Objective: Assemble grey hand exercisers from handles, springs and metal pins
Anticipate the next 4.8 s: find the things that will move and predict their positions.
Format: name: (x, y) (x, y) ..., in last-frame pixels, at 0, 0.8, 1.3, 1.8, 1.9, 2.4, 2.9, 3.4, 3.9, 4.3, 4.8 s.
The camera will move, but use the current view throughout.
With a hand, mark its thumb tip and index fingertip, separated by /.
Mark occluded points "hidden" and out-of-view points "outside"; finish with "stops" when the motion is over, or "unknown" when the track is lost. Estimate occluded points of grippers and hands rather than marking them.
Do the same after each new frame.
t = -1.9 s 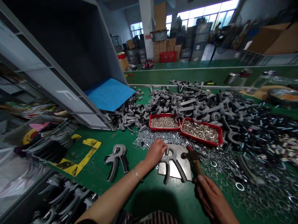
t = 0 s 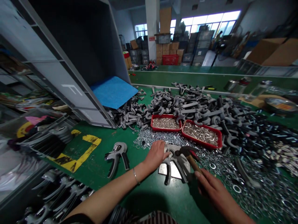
wooden-handled claw hammer: (193, 163) (188, 157) (209, 195) stops
grey hand exerciser: (175, 157) (172, 158) (120, 152) (117, 151) stops
grey and black exerciser handle: (244, 175) (244, 175) (244, 175) (244, 175) (244, 175) (274, 182) (154, 168) (157, 172) (149, 176) (152, 185) (158, 195)
metal coil spring: hidden hidden hidden hidden hidden hidden (229, 175) (176, 176) (161, 183) (164, 190) (171, 197)
left hand: (168, 150)/(167, 147) (162, 158)/(163, 160) (117, 152)/(119, 149) (181, 169)/(185, 171) (227, 185)/(225, 184) (259, 181)/(259, 177) (146, 166)/(153, 159) (153, 165)/(155, 164) (155, 177)/(156, 172) (162, 188)/(163, 184) (166, 201)/(167, 197)
right hand: (196, 172)/(196, 180) (187, 165)/(187, 169) unknown

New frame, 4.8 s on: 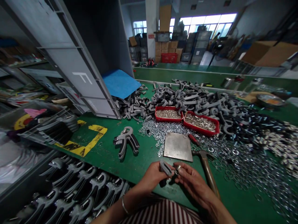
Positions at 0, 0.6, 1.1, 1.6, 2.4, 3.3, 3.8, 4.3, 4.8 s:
grey and black exerciser handle: (166, 169) (169, 161) (175, 176) (162, 148) (170, 149) (181, 147) (183, 149) (177, 154) (177, 155)
metal coil spring: (177, 169) (182, 162) (178, 168) (160, 141) (165, 141) (176, 138) (176, 139) (171, 142) (177, 147)
black-knobbed adjusting screw: hidden hidden hidden hidden hidden (236, 142) (209, 144) (189, 157) (184, 160)
left hand: (173, 173)/(173, 171) (172, 163)/(170, 155) (182, 187)/(184, 180) (166, 142)/(166, 146) (170, 143)/(172, 145) (183, 140)/(182, 145) (182, 140)/(184, 144) (177, 144)/(180, 149) (182, 151)/(182, 153)
right hand: (180, 169)/(176, 165) (182, 163)/(183, 160) (181, 155)/(179, 158) (183, 140)/(183, 141) (175, 153)/(173, 149) (233, 138)/(236, 138) (215, 144)/(214, 136) (189, 162)/(188, 155) (186, 157)/(184, 165)

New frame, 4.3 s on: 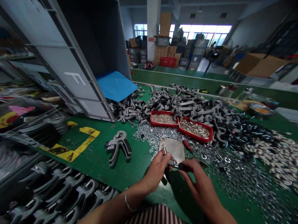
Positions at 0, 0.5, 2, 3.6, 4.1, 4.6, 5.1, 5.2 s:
wooden-handled claw hammer: (200, 173) (200, 173) (200, 173) (199, 176) (201, 167) (199, 166) (201, 156) (200, 151)
grey and black exerciser handle: (169, 164) (170, 165) (173, 169) (180, 147) (180, 147) (175, 150) stops
metal coil spring: (164, 150) (170, 156) (173, 164) (184, 149) stops
black-knobbed adjusting screw: (182, 167) (177, 170) (178, 170) hidden hidden hidden hidden hidden
small metal pin: hidden hidden hidden (192, 123) (183, 122) (176, 144) hidden hidden
left hand: (170, 153)/(173, 158) (175, 160)/(175, 162) (175, 165)/(177, 165) (192, 128)/(190, 126) (186, 132)/(186, 132) (178, 144)/(175, 145) (180, 162)/(177, 138) (177, 161)/(177, 138)
right hand: (182, 172)/(180, 165) (179, 167)/(176, 175) (175, 175)/(175, 182) (198, 192)/(201, 179) (202, 173)/(199, 168) (199, 171)/(197, 169) (206, 168)/(202, 154) (204, 165)/(200, 149)

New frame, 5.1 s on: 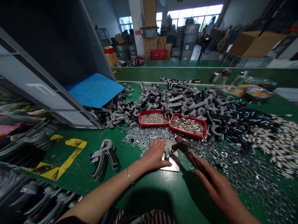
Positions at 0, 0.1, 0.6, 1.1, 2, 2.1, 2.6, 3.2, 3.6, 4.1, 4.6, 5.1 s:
wooden-handled claw hammer: (192, 159) (191, 153) (185, 147) (182, 146) (194, 165) stops
grey and black exerciser handle: (166, 152) (166, 151) (164, 150) (163, 149) (174, 197) (171, 201) (166, 201) (172, 211) (162, 161) (161, 160) stops
grey hooked exerciser handle: hidden hidden hidden hidden (150, 182) (150, 175) (159, 172) (165, 190) (168, 146) (163, 148) (163, 148) (165, 145)
metal coil spring: (173, 151) (173, 150) (174, 154) (174, 160) (175, 171) (173, 175) (169, 175) (169, 163) (169, 157) (169, 151) stops
left hand: (172, 164)/(168, 139) (170, 164)/(167, 139) (163, 155)/(159, 133) (147, 105)/(153, 104) (153, 183)/(157, 190) (151, 172)/(155, 179) (161, 177)/(161, 180) outside/(162, 188) (171, 161)/(165, 149) (180, 121)/(180, 123) (179, 119)/(180, 121) (164, 143)/(165, 143)
right hand: (197, 173)/(193, 156) (195, 169)/(190, 151) (186, 158)/(180, 148) (176, 154)/(174, 151) (171, 180)/(175, 186) (168, 184)/(171, 185) (164, 187)/(166, 187) (166, 204)/(161, 193) (181, 138)/(181, 139) (184, 123)/(184, 123) (184, 123)/(184, 124) (179, 141)/(179, 143)

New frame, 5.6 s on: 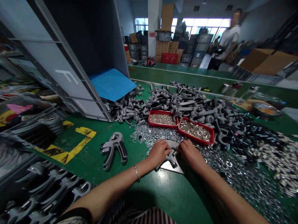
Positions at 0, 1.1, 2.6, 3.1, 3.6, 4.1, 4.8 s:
wooden-handled claw hammer: hidden (190, 155) (192, 165) stops
grey hooked exerciser handle: (172, 146) (169, 146) (172, 161) stops
metal coil spring: (174, 153) (174, 152) (167, 148) stops
red-handled awl: hidden hidden (182, 142) (179, 133) (183, 142) (175, 136) (184, 143)
left hand: (171, 150)/(170, 151) (169, 161)/(169, 144) (166, 158)/(166, 150) stops
right hand: (179, 148)/(178, 151) (188, 162)/(188, 164) (176, 143)/(178, 144) (178, 131)/(175, 136) (176, 143)/(179, 144) (170, 140)/(170, 142) (177, 144)/(179, 145)

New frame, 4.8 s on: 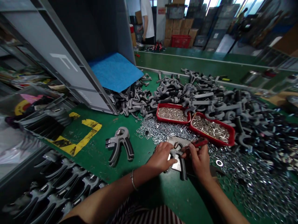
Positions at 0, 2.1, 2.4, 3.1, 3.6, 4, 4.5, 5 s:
right hand: (191, 145)/(193, 145) (179, 117)/(178, 118) (182, 114)/(180, 115) (192, 158)/(192, 158) (186, 153)/(186, 155) (180, 154)/(178, 155) stops

